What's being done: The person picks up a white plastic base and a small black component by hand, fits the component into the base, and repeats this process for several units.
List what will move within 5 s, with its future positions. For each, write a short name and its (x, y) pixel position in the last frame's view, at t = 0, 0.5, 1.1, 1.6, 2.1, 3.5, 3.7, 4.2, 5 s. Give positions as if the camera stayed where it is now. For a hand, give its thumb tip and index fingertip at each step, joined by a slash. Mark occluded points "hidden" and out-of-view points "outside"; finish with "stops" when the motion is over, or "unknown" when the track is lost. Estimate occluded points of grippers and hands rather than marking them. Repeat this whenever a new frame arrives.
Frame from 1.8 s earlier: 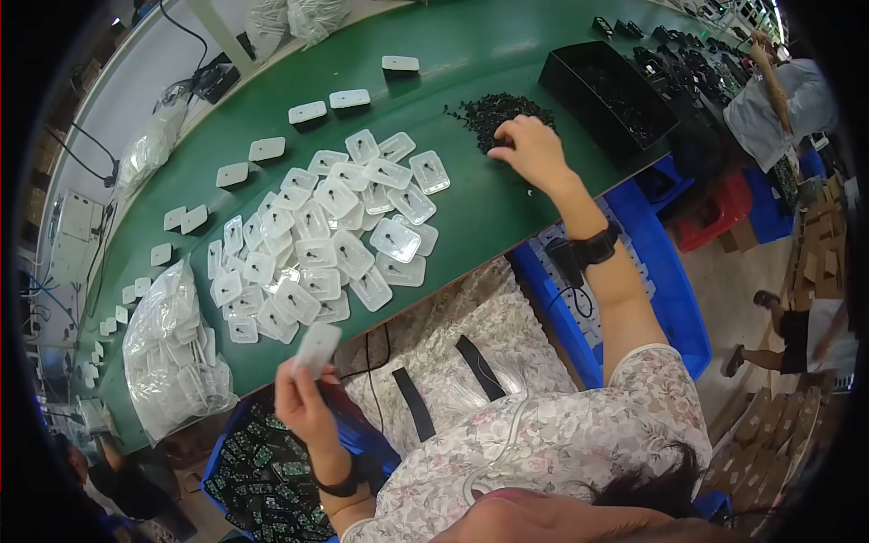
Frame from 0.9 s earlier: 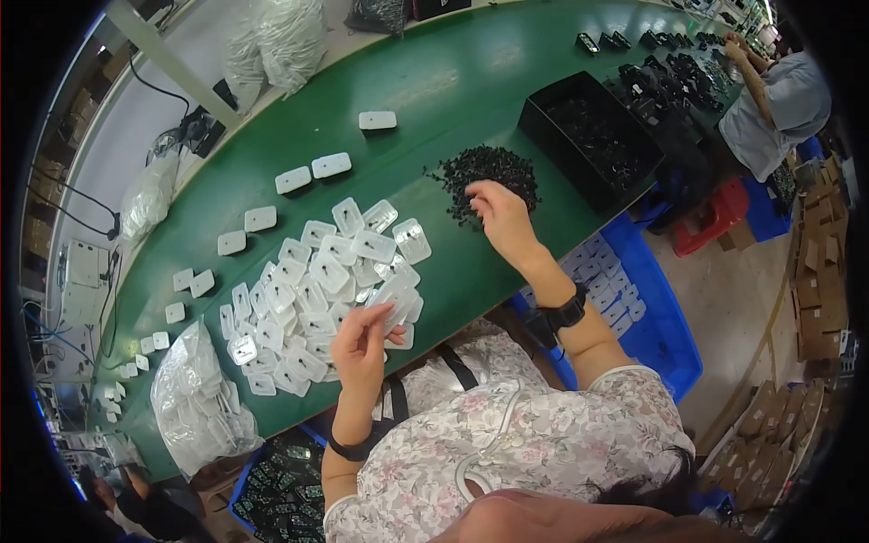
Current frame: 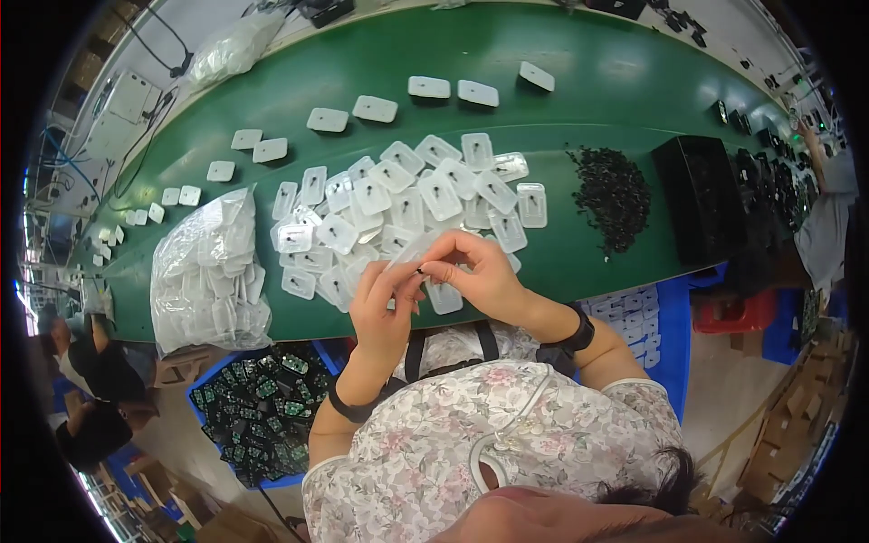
white plastic base: (411, 255) (413, 267) (426, 290) (377, 280) (388, 284) (312, 220) stops
small black component: (418, 269) (409, 274) (387, 296) (325, 309) (340, 323) (317, 212) stops
left hand: (414, 277)/(414, 266) (400, 283)/(399, 266) (399, 304)/(400, 300) (316, 325)/(311, 310) (330, 335)/(327, 324) (282, 213)/(282, 208) (268, 219)/(268, 211) (242, 295)/(241, 292) (263, 292)/(251, 280)
right hand: (430, 269)/(425, 263) (419, 273)/(422, 266) (397, 289)/(395, 283) (328, 316)/(326, 310) (339, 336)/(342, 328) (575, 357)/(575, 361) (562, 389)/(563, 387) (568, 388)/(567, 385) (586, 333)/(585, 321)

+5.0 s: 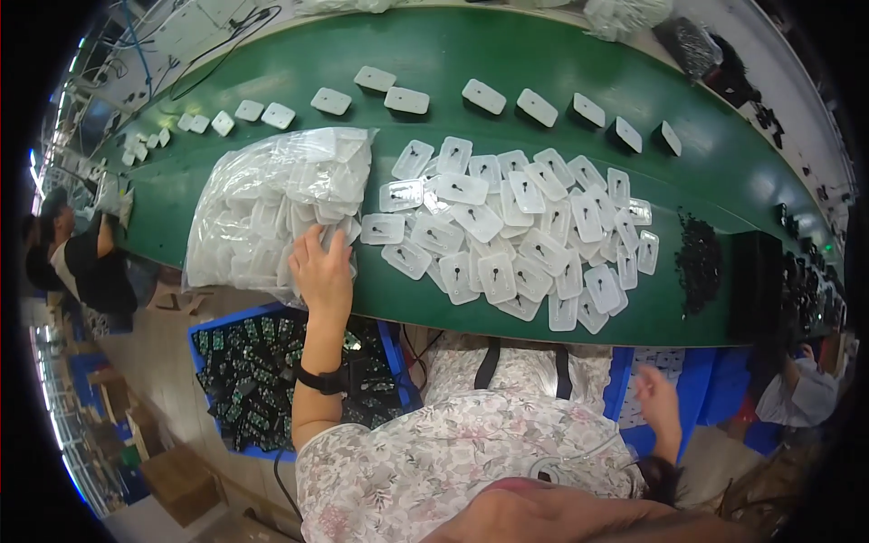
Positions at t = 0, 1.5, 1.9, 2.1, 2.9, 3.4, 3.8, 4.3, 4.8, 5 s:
white plastic base: hidden (559, 370) (540, 338) (572, 318) (600, 271) (570, 283) (586, 277) (576, 279) (573, 285) (575, 269)
small black component: hidden hidden hidden hidden (675, 257) (591, 262) (608, 246) (594, 259) (578, 277) (579, 270)
left hand: (347, 249)/(339, 230) (544, 349)/(559, 341) (536, 347)/(533, 337) (569, 328)/(574, 314) (587, 274)/(594, 249) (560, 285)/(562, 261) (574, 282)/(568, 260) (571, 281)/(574, 269) (556, 282)/(571, 272) (565, 278)/(568, 255)
right hand: (641, 381)/(642, 370) (681, 257)/(690, 253) (678, 245)/(682, 242) (682, 245)/(685, 244) (680, 265)/(675, 259) (601, 270)/(600, 260) (615, 256)/(618, 250) (600, 267)/(602, 264) (585, 281)/(588, 276) (587, 278)/(592, 275)

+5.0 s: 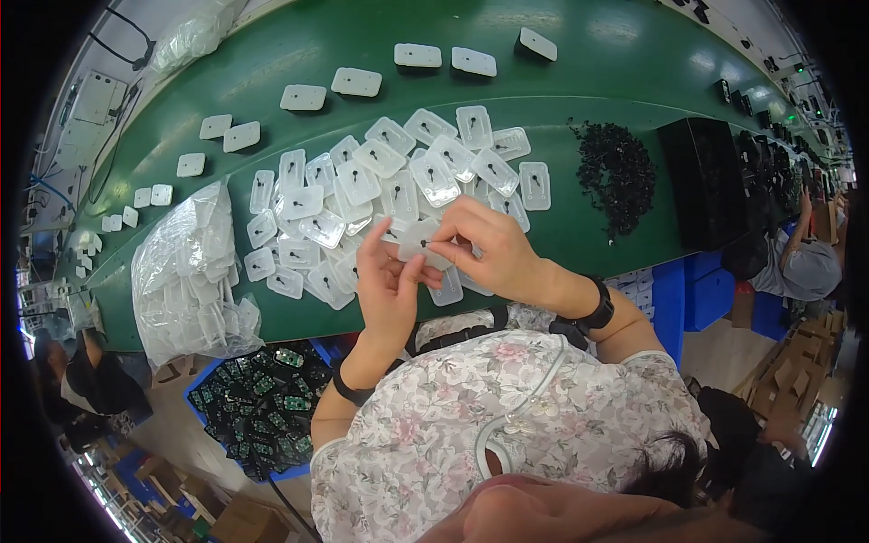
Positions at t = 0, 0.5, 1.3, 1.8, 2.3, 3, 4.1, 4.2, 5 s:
white plastic base: (422, 243) (425, 236) (432, 249) (433, 258) (437, 263) (269, 231) (278, 233) stops
small black component: (425, 243) (421, 248) (427, 258) (425, 260) (427, 265) (265, 233) (275, 234) stops
white plastic base: hidden hidden hidden hidden hidden hidden (201, 297) (200, 301) (450, 329)
left hand: (418, 254)/(411, 231) (422, 258)/(417, 245) (416, 260)/(419, 257) (404, 263)/(415, 244) (409, 269)/(419, 251) (257, 235)/(257, 238) (190, 315)/(193, 314) (189, 319)/(191, 316) (440, 350)/(451, 301)
right hand: (438, 249)/(442, 243) (434, 247)/(442, 243) (439, 258)/(446, 238) (439, 260)/(444, 246) (438, 270)/(443, 256) (514, 188)/(510, 179) (618, 154)/(625, 160) (619, 153)/(626, 159) (612, 161)/(617, 161)

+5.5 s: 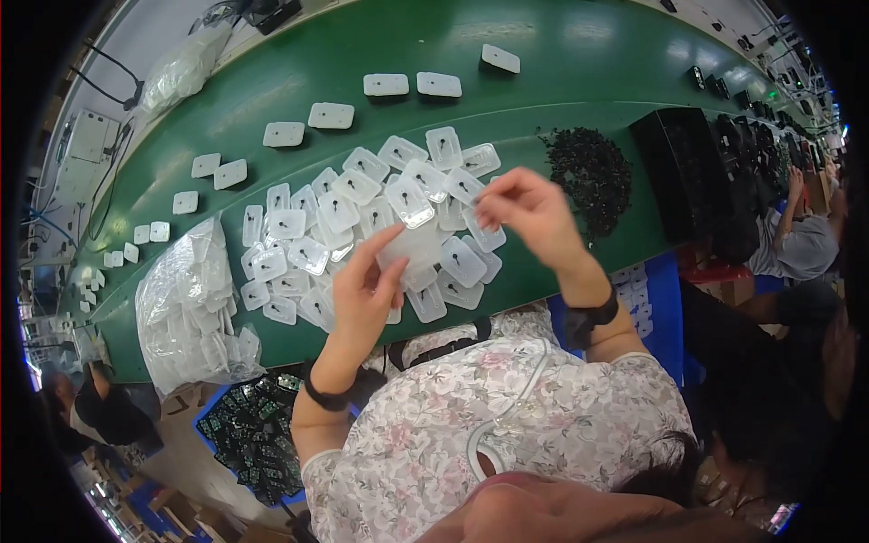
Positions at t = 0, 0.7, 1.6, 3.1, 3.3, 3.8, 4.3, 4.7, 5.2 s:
white plastic base: (411, 250) (409, 255) (408, 250) (288, 220) stops
small black component: (477, 202) (415, 256) (406, 259) (286, 219) stops
white plastic base: hidden hidden hidden hidden hidden (210, 322) (376, 273) (378, 248) (383, 273)
small black component: hidden hidden hidden hidden hidden hidden (447, 218) (391, 265) (385, 283)
left hand: (405, 265)/(405, 236) (413, 267)/(415, 251) (403, 268)/(402, 262) (252, 256)/(252, 250) (221, 289)/(216, 292) (204, 325)/(206, 328) (364, 292)/(356, 278) (390, 273)/(387, 258) (370, 263)/(377, 269)
right hand: (492, 199)/(491, 194) (432, 259)/(427, 251) (418, 260)/(426, 250) (596, 169)/(604, 163) (594, 164)/(601, 167) (614, 155)/(616, 150) (454, 223)/(452, 213) (405, 264)/(404, 258) (405, 285)/(401, 280)

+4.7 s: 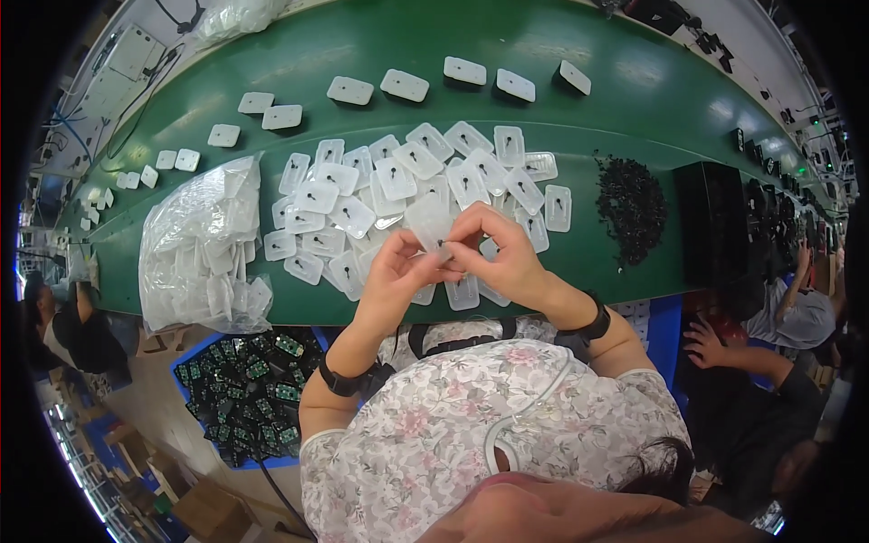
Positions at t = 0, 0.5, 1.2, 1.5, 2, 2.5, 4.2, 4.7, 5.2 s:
white plastic base: (430, 225) (429, 251) (433, 230) (438, 228) (438, 231) (452, 250) (379, 214) (414, 231) (449, 223)
small black component: (441, 244) (432, 261) (446, 233) (435, 239) (435, 243) (446, 258) (381, 216) (405, 220) (429, 224)
left hand: (437, 253)/(436, 238) (417, 239)/(422, 246) (421, 244)/(428, 238) (432, 248)/(438, 234) (434, 251)/(437, 247) (438, 259)/(442, 250) (345, 217)/(353, 206) (394, 233)/(397, 220) (443, 231)/(450, 208)
right hand: (455, 247)/(457, 241) (451, 267)/(450, 260) (461, 238)/(464, 227) (454, 243)/(458, 235) (449, 248)/(457, 240) (454, 263)/(468, 245) (429, 222)/(412, 210) (432, 237)/(434, 229) (456, 216)/(467, 201)

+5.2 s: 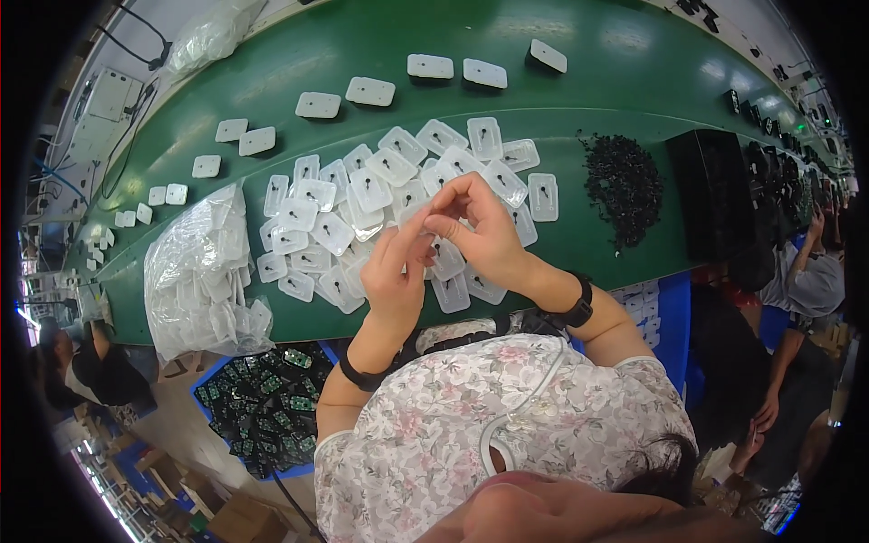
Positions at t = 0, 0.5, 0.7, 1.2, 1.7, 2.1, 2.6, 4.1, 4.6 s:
white plastic base: (426, 229) (433, 237) (432, 231) (429, 234) (438, 258) (441, 282) (301, 228) (316, 231) hidden
small black component: (401, 238) (433, 236) (430, 235) (424, 244) (435, 267) (433, 288) (299, 229) (313, 231) hidden
white plastic base: hidden hidden hidden hidden hidden hidden hidden (412, 306) (466, 305)
left hand: (422, 237)/(425, 214) (420, 241)/(423, 233) (421, 243)/(420, 223) (421, 250)/(418, 240) (424, 267)/(422, 259) (433, 287)/(438, 276) (294, 220)/(294, 222) (391, 314)/(387, 314) (483, 322)/(455, 296)
right hand: (431, 222)/(441, 205) (446, 236)/(441, 227) (447, 240)/(447, 233) (436, 239)/(447, 234) (449, 256)/(463, 228) (450, 284)/(466, 269) (567, 185)/(570, 174) (532, 241)/(530, 238) (466, 242)/(469, 235)

